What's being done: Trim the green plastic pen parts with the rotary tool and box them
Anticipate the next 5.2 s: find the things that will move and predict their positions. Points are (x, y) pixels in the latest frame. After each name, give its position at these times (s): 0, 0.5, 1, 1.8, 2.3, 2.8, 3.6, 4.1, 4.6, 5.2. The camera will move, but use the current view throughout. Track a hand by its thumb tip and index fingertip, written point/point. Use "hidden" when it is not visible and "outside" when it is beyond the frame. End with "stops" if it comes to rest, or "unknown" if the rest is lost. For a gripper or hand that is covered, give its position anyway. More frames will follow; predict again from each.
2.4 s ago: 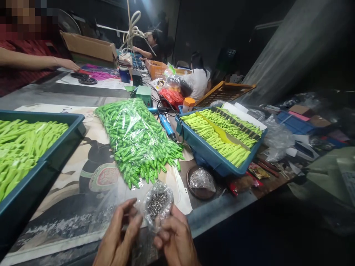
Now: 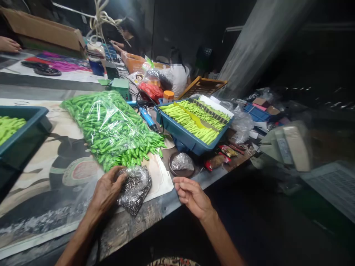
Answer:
small clear bag of metal parts: (135, 189) (134, 189) (136, 190) (137, 190) (137, 190) (137, 190) (137, 181) (134, 178) (131, 177) (131, 178)
right hand: (180, 184)/(175, 181) (200, 204)/(206, 206) unknown

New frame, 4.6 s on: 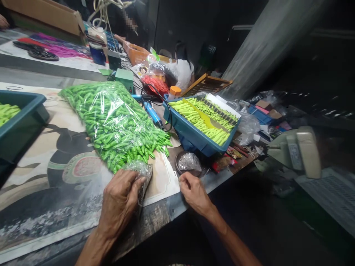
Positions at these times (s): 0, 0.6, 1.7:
left hand: (144, 177)/(142, 184) (146, 182)/(146, 188) (151, 188)/(150, 187)
right hand: (185, 182)/(183, 186) (177, 182)/(175, 181) (233, 214)/(232, 210)

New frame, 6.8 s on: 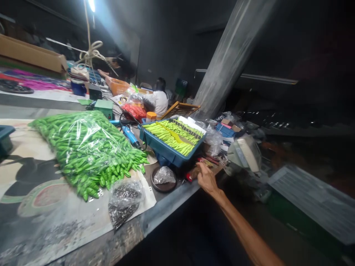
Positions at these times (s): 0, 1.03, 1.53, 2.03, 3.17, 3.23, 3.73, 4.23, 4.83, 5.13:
biscuit packet with red ends: (195, 173) (178, 201) (169, 214) (168, 232) (163, 230) (163, 230) (165, 231) (165, 234) (164, 231) (167, 232)
right hand: (195, 169)/(195, 164) (180, 206)/(178, 199) (170, 220)/(169, 210) (166, 240)/(168, 220) (162, 239)/(164, 226) (162, 238)/(165, 224) (168, 235)/(164, 227) (173, 234)/(167, 228) (171, 239)/(164, 229) (176, 238)/(169, 240)

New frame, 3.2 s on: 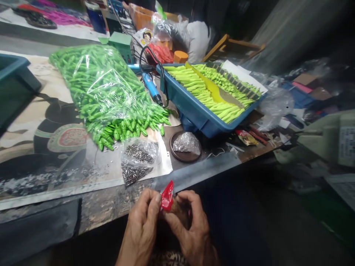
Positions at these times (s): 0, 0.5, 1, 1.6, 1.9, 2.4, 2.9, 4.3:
biscuit packet with red ends: (173, 206) (175, 207) (175, 209) (175, 207) (178, 210) (181, 215) (173, 214) (184, 213)
left hand: (163, 195)/(161, 211) (169, 204)/(170, 215) (174, 219)/(180, 208) (176, 219)/(183, 221) (178, 222)/(182, 224) (176, 221)/(181, 231) (176, 220)/(177, 216) (180, 223)/(187, 229)
right hand: (171, 213)/(177, 199) (178, 212)/(175, 204) (185, 211)/(179, 203) (182, 216)/(175, 203) (187, 220)/(178, 217) (191, 208)/(187, 223) (185, 218)/(176, 211) (190, 213)/(191, 230)

